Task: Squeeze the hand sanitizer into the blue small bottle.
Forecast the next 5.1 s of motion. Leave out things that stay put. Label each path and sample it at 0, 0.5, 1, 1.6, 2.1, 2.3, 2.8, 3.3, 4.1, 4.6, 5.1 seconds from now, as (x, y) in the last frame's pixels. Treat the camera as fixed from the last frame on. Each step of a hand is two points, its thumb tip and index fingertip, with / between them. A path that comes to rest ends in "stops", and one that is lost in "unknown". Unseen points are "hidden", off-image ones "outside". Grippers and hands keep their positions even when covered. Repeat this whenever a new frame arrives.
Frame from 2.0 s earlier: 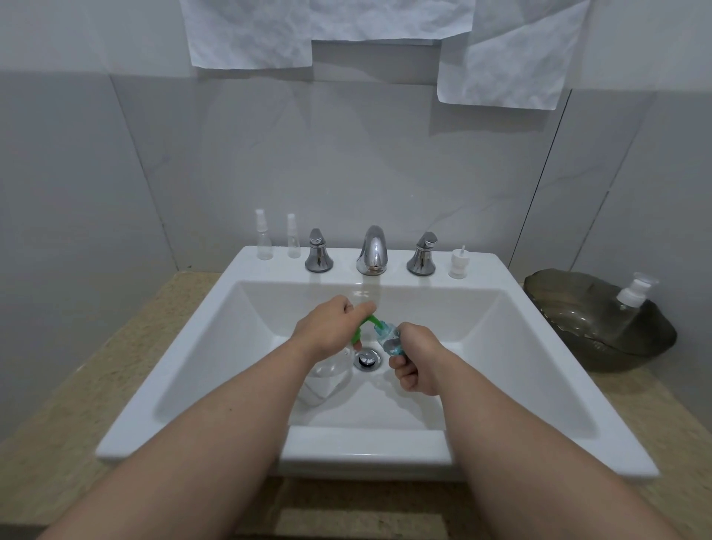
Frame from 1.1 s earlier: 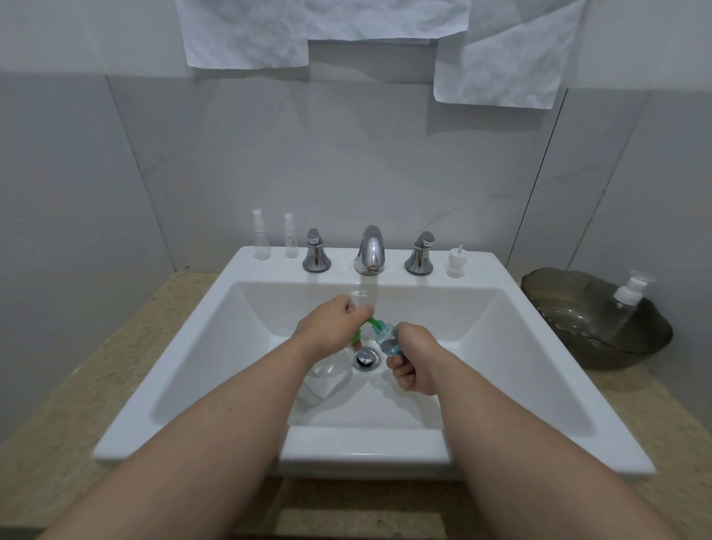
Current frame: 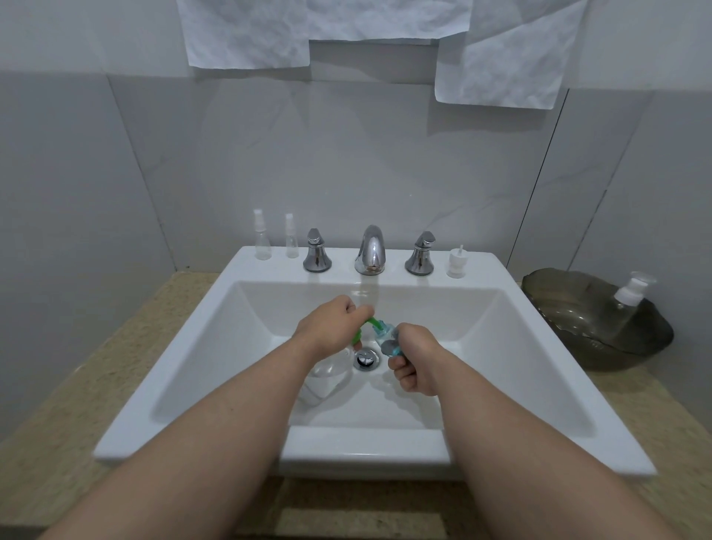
left hand: (370, 307)/(353, 322) (367, 309)/(352, 322) (370, 305)/(353, 323) (366, 309)/(353, 323) (367, 298)/(359, 326) (370, 302)/(357, 328) (373, 305)/(361, 335) (366, 314)/(358, 327) (373, 314)/(354, 318) stops

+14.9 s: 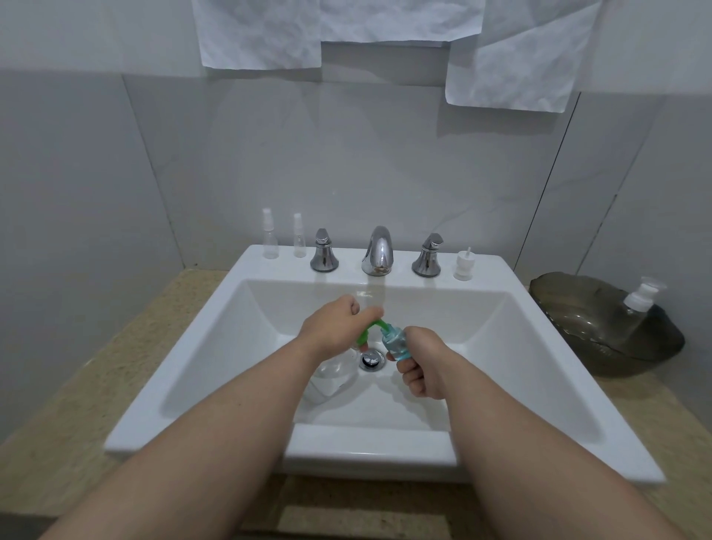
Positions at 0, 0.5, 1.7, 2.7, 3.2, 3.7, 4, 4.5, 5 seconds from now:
small blue bottle: (396, 344) (396, 347) (397, 355) stops

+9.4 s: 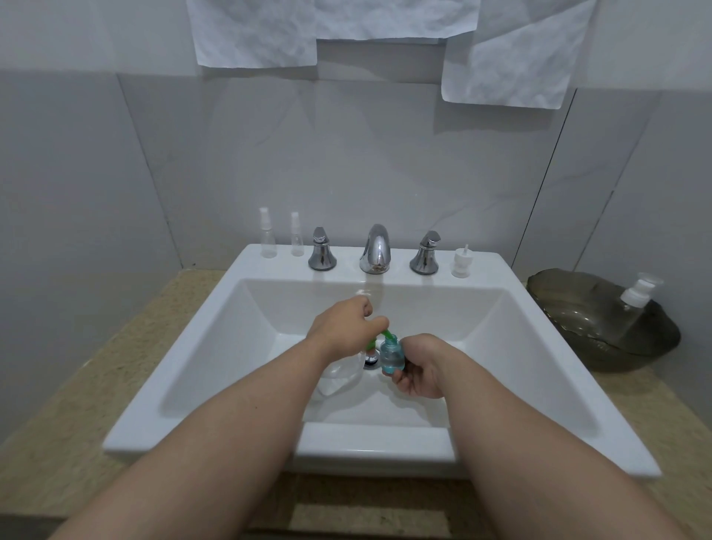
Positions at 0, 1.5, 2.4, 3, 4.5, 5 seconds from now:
left hand: (380, 319)/(362, 319) (380, 317)/(362, 318) (388, 307)/(358, 322) (380, 318)/(361, 318) (382, 312)/(358, 320) (381, 318)/(360, 319)

